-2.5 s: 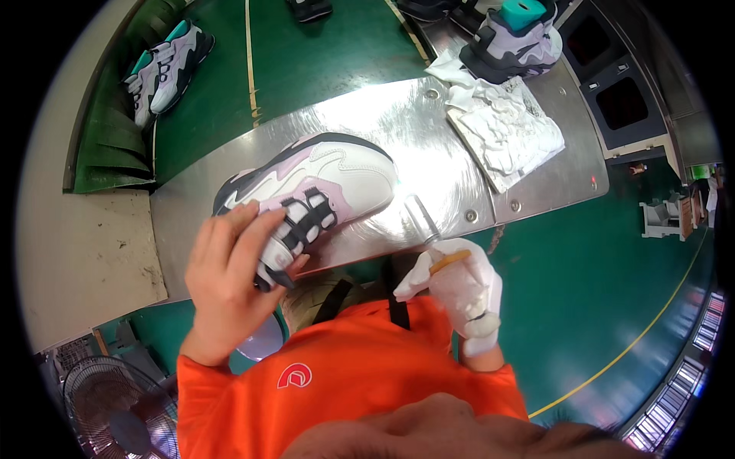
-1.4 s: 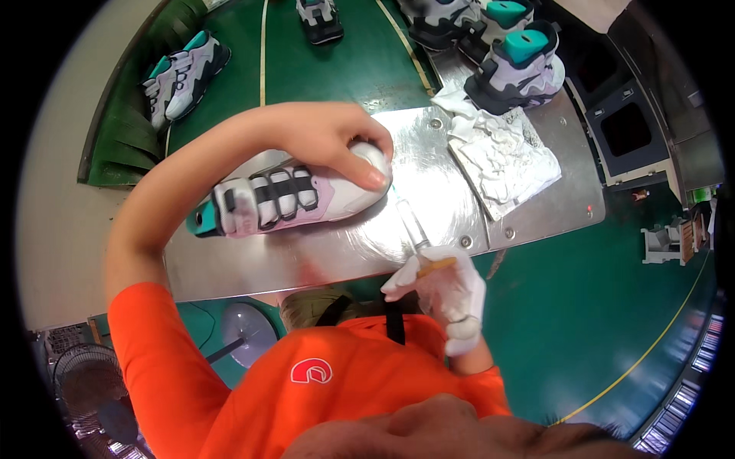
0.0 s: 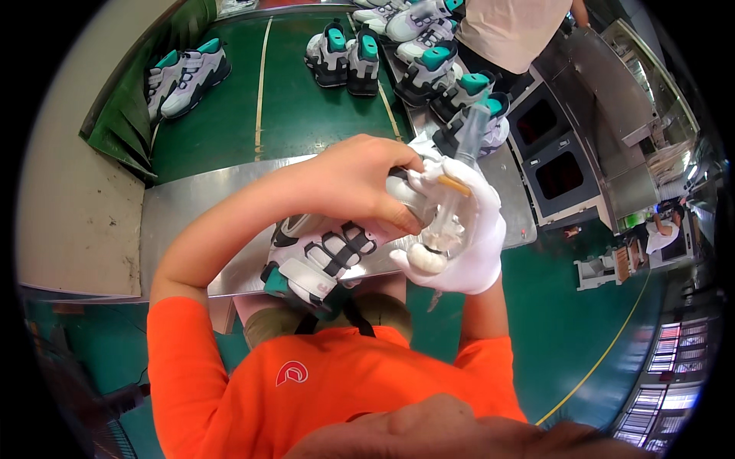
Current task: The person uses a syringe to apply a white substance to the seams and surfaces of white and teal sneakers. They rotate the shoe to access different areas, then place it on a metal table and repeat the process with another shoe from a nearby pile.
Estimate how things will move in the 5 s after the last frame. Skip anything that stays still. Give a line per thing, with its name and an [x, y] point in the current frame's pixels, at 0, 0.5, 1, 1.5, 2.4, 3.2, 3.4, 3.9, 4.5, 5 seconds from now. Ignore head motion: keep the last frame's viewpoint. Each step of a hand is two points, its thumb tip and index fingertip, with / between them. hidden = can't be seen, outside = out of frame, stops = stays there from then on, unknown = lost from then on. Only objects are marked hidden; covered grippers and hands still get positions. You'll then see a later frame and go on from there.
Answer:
clear syringe with teal tip: [465, 155] [469, 207] [457, 210] [453, 199] [444, 210] [353, 193] [353, 193] [360, 195] [388, 211] [413, 225]
white and teal sneaker: [335, 239] [248, 83] [209, 86] stops
white and teal sneaker: [328, 55] [328, 55] [328, 55] [312, 51] [314, 224] [304, 219] [303, 219] [306, 218] [309, 220] [314, 216]
left hand: [406, 223]/[410, 180] [200, 64]/[204, 66] [313, 28]/[291, 22] [315, 63]/[310, 40] [291, 259]/[308, 256] [292, 251]/[306, 245] [291, 251]/[307, 245] [290, 253]/[305, 242] [290, 255]/[306, 245] [293, 251]/[300, 236]
right hand: [401, 243]/[451, 162] [426, 242]/[470, 203] [412, 257]/[449, 218] [410, 240]/[445, 206] [438, 250]/[444, 213] [473, 233]/[382, 178] [473, 234]/[388, 178] [466, 207]/[390, 185] [486, 235]/[413, 207] [505, 267]/[431, 232]

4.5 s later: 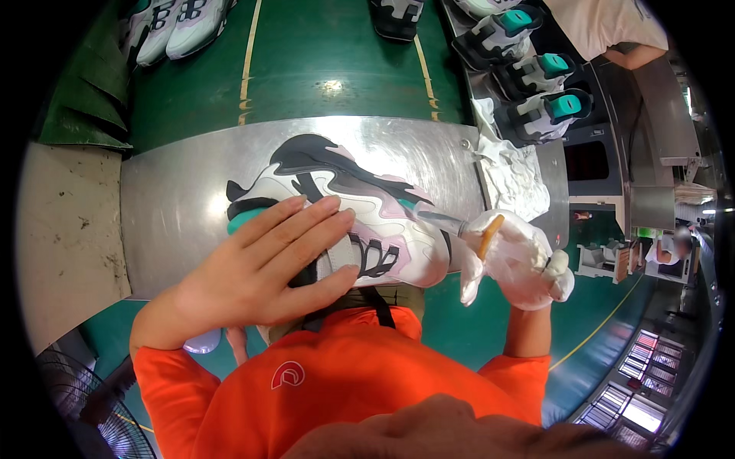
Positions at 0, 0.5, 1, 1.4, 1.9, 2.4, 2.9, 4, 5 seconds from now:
clear syringe with teal tip: [448, 224] [472, 243] [476, 256] [470, 266] [475, 274] [476, 279] [443, 256] [492, 225] [497, 206]
white and teal sneaker: [339, 216] [352, 216] [364, 237] [363, 244] [359, 246] [372, 242] [403, 212] [351, 215] [293, 159]
left hand: [317, 275]/[342, 268] [321, 270]/[333, 257] [331, 304]/[344, 290] [330, 314]/[348, 295] [331, 314]/[350, 299] [334, 310]/[356, 289] [342, 251]/[366, 192] [386, 135]/[396, 66] [223, 221]/[250, 216]
right hand: [557, 292]/[478, 222] [557, 317]/[489, 253] [542, 321]/[488, 263] [523, 334]/[483, 271] [525, 343]/[485, 281] [509, 360]/[471, 285] [434, 356]/[444, 281] [517, 372]/[491, 260] [462, 301]/[498, 206]

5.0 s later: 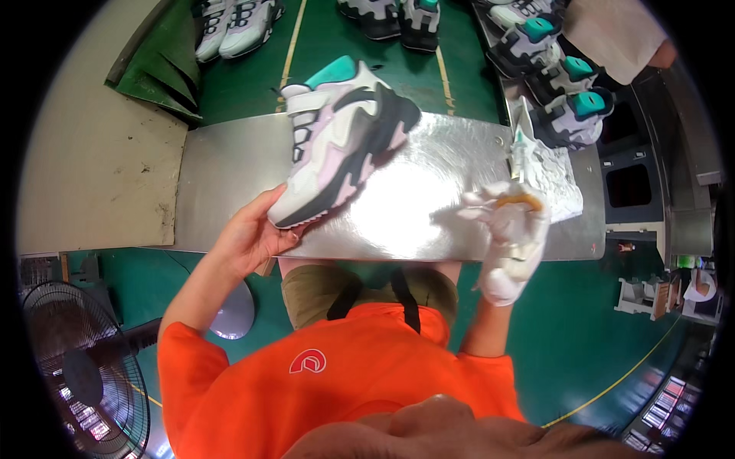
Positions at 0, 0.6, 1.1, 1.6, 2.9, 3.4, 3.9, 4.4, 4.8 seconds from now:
clear syringe with teal tip: [517, 178] [450, 171] [444, 154] [437, 152] [493, 167] [540, 205] [539, 209] [546, 196] [490, 233]
white and teal sneaker: [342, 140] [363, 159] [364, 157] [358, 157] [340, 137] [278, 1] [285, 4] stops
white and teal sneaker: [370, 16] [370, 16] [370, 16] [370, 16] [370, 16] [370, 16] outside [362, 115] [347, 191]
left hand: [273, 183]/[298, 186] [291, 205]/[307, 198] [294, 201]/[309, 195] [297, 202]/[312, 193] [274, 172]/[294, 172] [264, 28]/[265, 35] outside [332, 151]/[353, 145] [316, 253]/[338, 266]
right hand: [483, 270]/[520, 183] [387, 253]/[435, 189] [383, 234]/[427, 174] [393, 218]/[416, 170] [416, 221]/[470, 173] [465, 234]/[523, 206] [467, 238]/[521, 215] [494, 235]/[532, 201] [562, 328]/[500, 238]

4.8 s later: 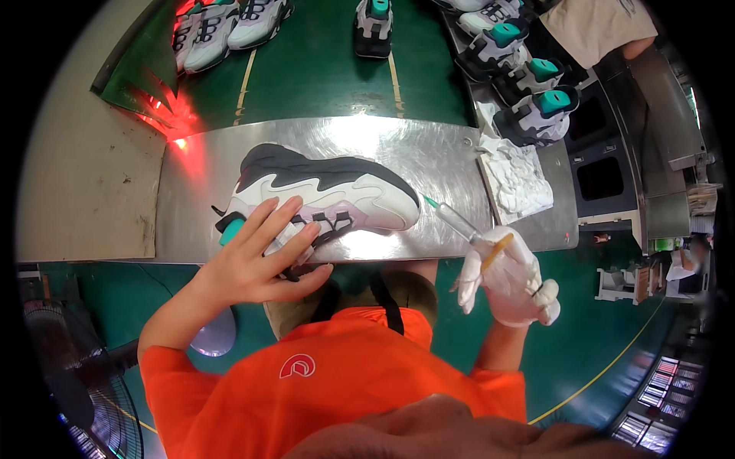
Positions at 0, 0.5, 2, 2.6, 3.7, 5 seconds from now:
clear syringe with teal tip: [462, 225] [422, 191] [454, 222] [440, 215] [453, 177] [350, 138]
white and teal sneaker: [322, 197] [316, 201] [314, 209] [327, 191] [329, 155] [280, 145]
left hand: [297, 257]/[319, 267] [299, 256]/[328, 255] [294, 256]/[319, 237] [291, 240]/[324, 198] [404, 135]/[404, 124] [225, 81]/[253, 89]
right hand: [541, 306]/[472, 230] [534, 249]/[440, 202] [534, 304]/[468, 234] [466, 331]/[446, 232] [508, 285]/[460, 200] [449, 197]/[367, 150]

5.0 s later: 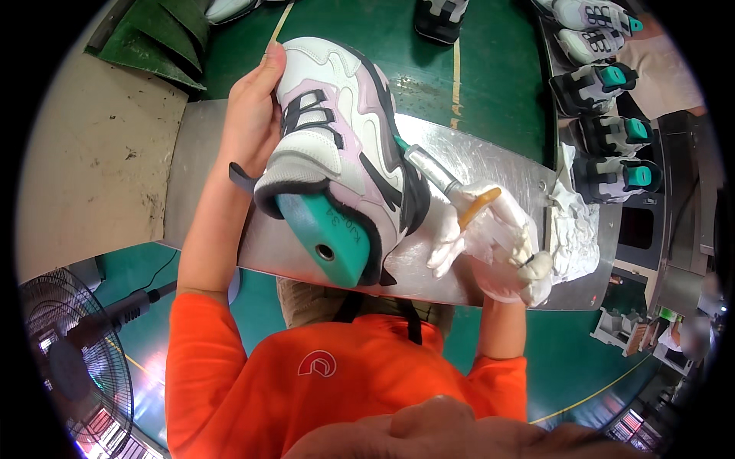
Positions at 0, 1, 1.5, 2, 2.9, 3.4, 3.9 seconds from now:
clear syringe with teal tip: [436, 174] [571, 250] [560, 239] [564, 272] [513, 290] [525, 287] [521, 295]
white and teal sneaker: [339, 155] outside outside stops
white and teal sneaker: [441, 20] [441, 20] [442, 4] [420, 195] [379, 223] [395, 233] [399, 237]
left hand: [272, 41]/[309, 56] outside outside [370, 231]/[393, 235] [342, 280]/[356, 287] [368, 298]/[390, 299] [366, 298]/[392, 297]
right hand: [529, 293]/[452, 194] [502, 276]/[555, 251] [500, 266]/[546, 240] [521, 311]/[557, 273] [563, 380]/[519, 297] [558, 373]/[536, 307] [546, 387]/[532, 309]

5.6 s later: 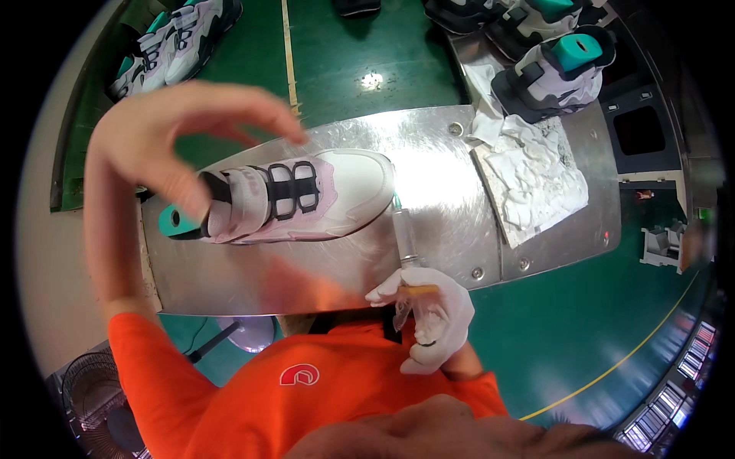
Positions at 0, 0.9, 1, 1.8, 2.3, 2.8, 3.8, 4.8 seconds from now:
clear syringe with teal tip: [405, 241] [258, 261] [228, 239] [276, 187] [336, 173] [509, 192] [512, 220] [423, 286]
white and teal sneaker: [287, 197] [218, 281] [210, 259] [242, 195] [250, 183] [242, 18] [165, 67] [165, 67]
white and teal sneaker: [356, 7] [356, 7] [356, 7] [356, 7] [356, 7] [356, 7] [272, 226] [288, 258]
left hand: [217, 223]/[300, 135] [155, 199]/[208, 105] [141, 181]/[184, 104] [166, 135]/[195, 125] [179, 120]/[205, 116] [212, 46]/[204, 57] [248, 273]/[247, 269] [271, 323]/[271, 324]
right hand: [400, 364]/[400, 271] outside/[318, 291] [449, 458]/[277, 262] [376, 288]/[303, 192] [448, 285]/[366, 175] [435, 255]/[496, 196] [478, 288]/[510, 224] [524, 395]/[451, 295]

